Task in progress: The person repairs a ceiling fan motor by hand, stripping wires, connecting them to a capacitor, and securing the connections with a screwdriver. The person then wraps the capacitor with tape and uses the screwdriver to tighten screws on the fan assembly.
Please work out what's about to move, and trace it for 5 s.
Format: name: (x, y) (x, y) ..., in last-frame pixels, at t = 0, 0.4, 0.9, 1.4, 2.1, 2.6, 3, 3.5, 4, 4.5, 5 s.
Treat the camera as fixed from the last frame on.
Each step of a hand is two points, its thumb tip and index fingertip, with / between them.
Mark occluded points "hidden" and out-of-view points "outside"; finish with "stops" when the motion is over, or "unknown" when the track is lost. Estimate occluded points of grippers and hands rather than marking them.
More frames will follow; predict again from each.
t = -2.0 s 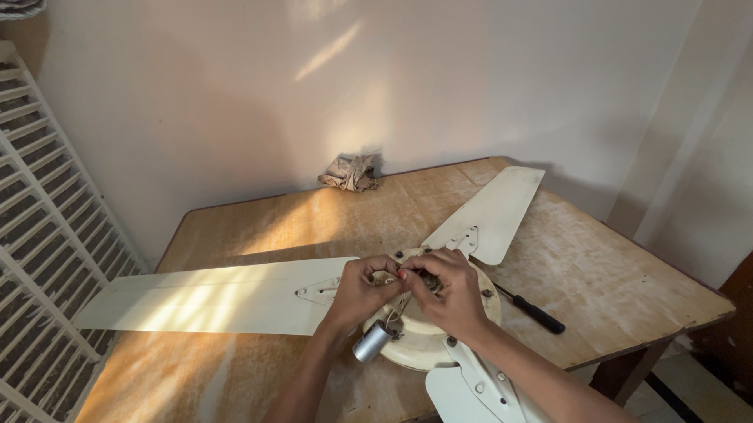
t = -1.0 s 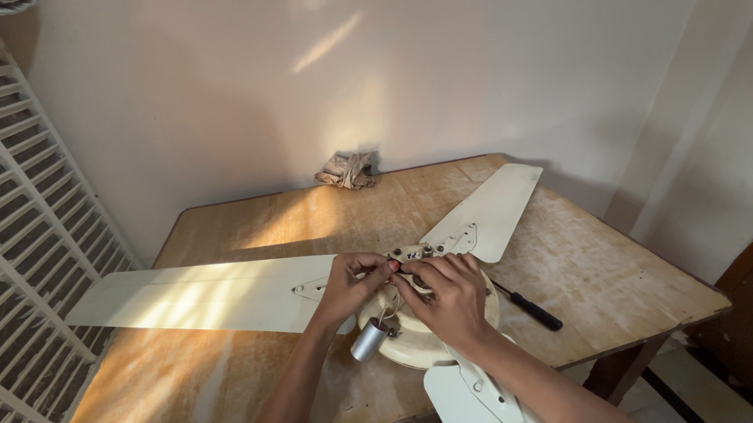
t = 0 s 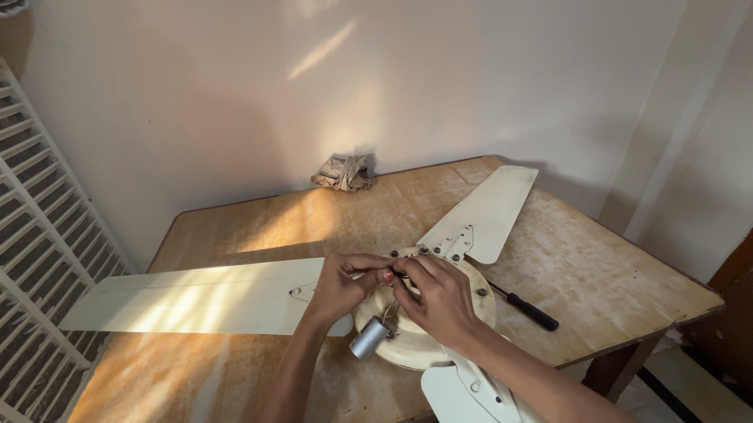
silver cylindrical capacitor with wire leads: (368, 337) (368, 339) (369, 336) (366, 340) (371, 335) (390, 347) (411, 353) stops
left hand: (390, 273)/(396, 262) (385, 268)/(389, 262) (391, 277)/(394, 268) (385, 269)/(392, 263) (380, 262)/(388, 242) (391, 277)/(395, 269) (393, 278)/(395, 264) (395, 271)/(392, 266) (393, 272)/(394, 270) (396, 272)/(400, 258) (393, 269)/(391, 266)

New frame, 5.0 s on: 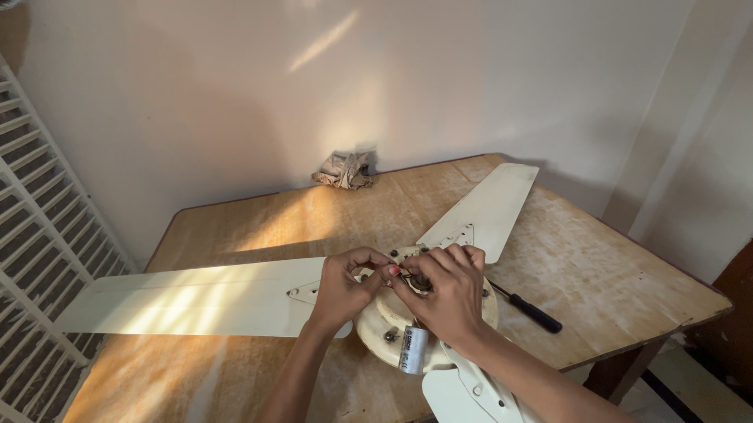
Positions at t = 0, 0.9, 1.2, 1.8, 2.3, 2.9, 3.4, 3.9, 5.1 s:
right hand: (393, 275)/(407, 269) (398, 283)/(396, 269) (403, 281)/(403, 273) (412, 278)/(404, 270) (420, 266)/(408, 259) (406, 280)/(403, 271) (402, 285)/(404, 277) (406, 284)/(400, 270) (410, 278)/(403, 271)

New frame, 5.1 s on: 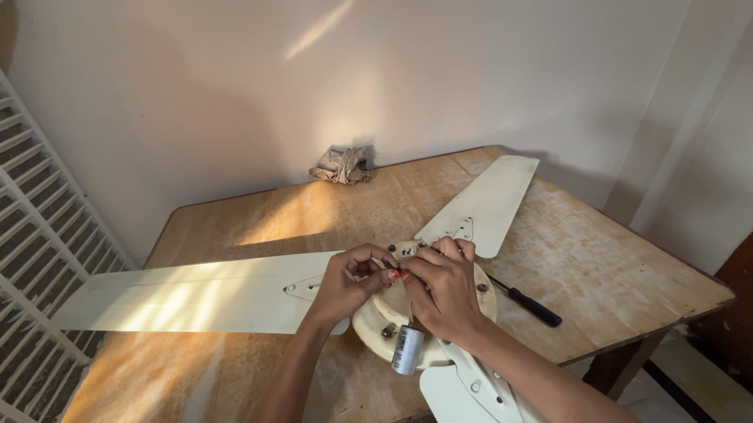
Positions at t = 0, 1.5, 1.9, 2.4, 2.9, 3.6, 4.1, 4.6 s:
silver cylindrical capacitor with wire leads: (407, 350) (400, 351) (394, 353) (393, 360) (398, 367) (452, 319) (502, 244) (468, 263)
left hand: (396, 276)/(396, 264) (391, 266)/(391, 268) (389, 269)/(395, 256) (393, 270)/(390, 270) (391, 261)/(400, 239) (395, 270)/(409, 254) (411, 285)/(415, 271) (404, 276)/(407, 256)
right hand: (407, 275)/(400, 269) (427, 257)/(418, 258) (448, 298)/(444, 287) (428, 373)/(385, 348) (421, 378)/(396, 349) (461, 332)/(449, 290) (519, 253)/(498, 242) (477, 273)/(472, 254)

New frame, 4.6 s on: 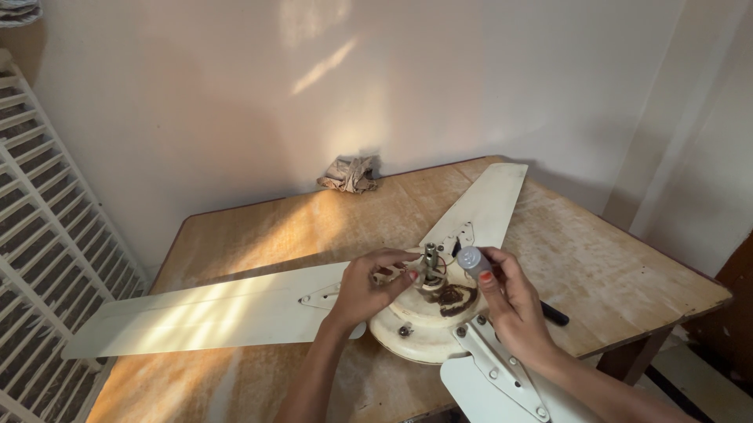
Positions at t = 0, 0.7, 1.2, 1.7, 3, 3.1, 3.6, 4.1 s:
silver cylindrical capacitor with wire leads: (474, 263) (496, 262) (472, 318) (470, 323) (434, 338) (433, 336) (434, 333) (431, 340)
left hand: (415, 277)/(416, 257) (427, 296)/(427, 268) (427, 298)/(427, 269) (428, 294)/(426, 267) (436, 259)/(443, 253) (441, 256)/(448, 250) (449, 271)/(451, 257) (444, 269)/(446, 256)
right hand: (483, 272)/(478, 255) (521, 263)/(501, 246) (474, 272)/(462, 280) (479, 285)/(466, 279) (457, 276)/(453, 269) (457, 277)/(453, 269) (459, 274)/(453, 265) (447, 275)/(445, 269)

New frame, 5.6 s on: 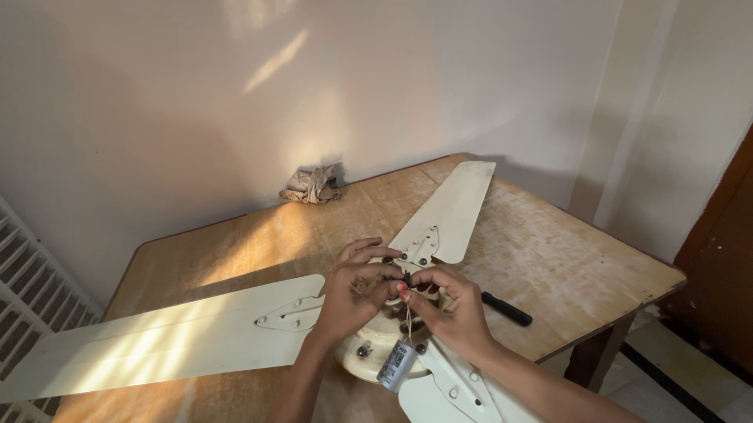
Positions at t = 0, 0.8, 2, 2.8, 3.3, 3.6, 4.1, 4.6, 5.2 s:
left hand: (400, 289)/(403, 276) (397, 287)/(399, 284) (402, 291)/(407, 282) (399, 297)/(406, 287) (395, 296)/(404, 289) (400, 295)/(405, 286) (409, 301)/(405, 288) (414, 300)/(409, 285) (417, 297)/(420, 290)
right hand: (405, 295)/(408, 288) (414, 292)/(417, 292) (410, 297)/(410, 292) (407, 304)/(411, 291) (411, 296)/(410, 290) (413, 295)/(408, 290) (427, 293)/(417, 288) (421, 288)/(412, 278) (425, 285)/(421, 282)

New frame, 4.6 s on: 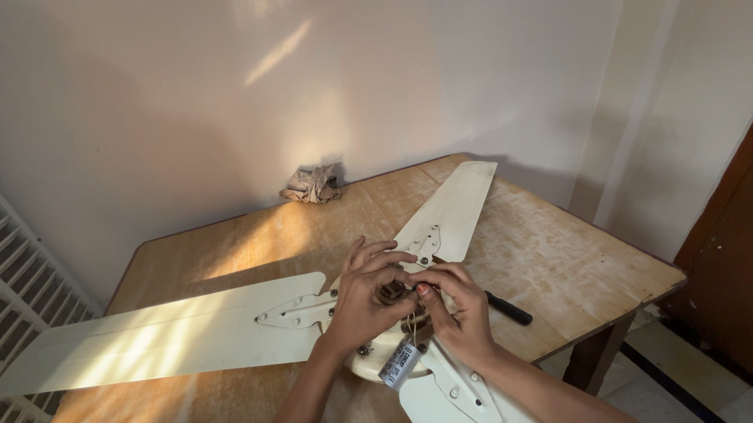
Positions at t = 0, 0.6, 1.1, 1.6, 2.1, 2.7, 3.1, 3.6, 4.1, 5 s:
left hand: (415, 299)/(410, 284) (418, 296)/(421, 289) (417, 294)/(417, 287) (416, 293)/(417, 290) (420, 293)/(415, 290) (410, 284)/(416, 279) (414, 290)/(415, 284) (414, 297)/(418, 288) stops
right hand: (422, 287)/(414, 276) (426, 284)/(423, 281) (427, 284)/(423, 278) (430, 290)/(428, 268) (428, 281)/(428, 276) (428, 282)/(425, 274) (426, 285)/(421, 267) (421, 287)/(419, 281) (438, 292)/(422, 267) (423, 282)/(432, 286)

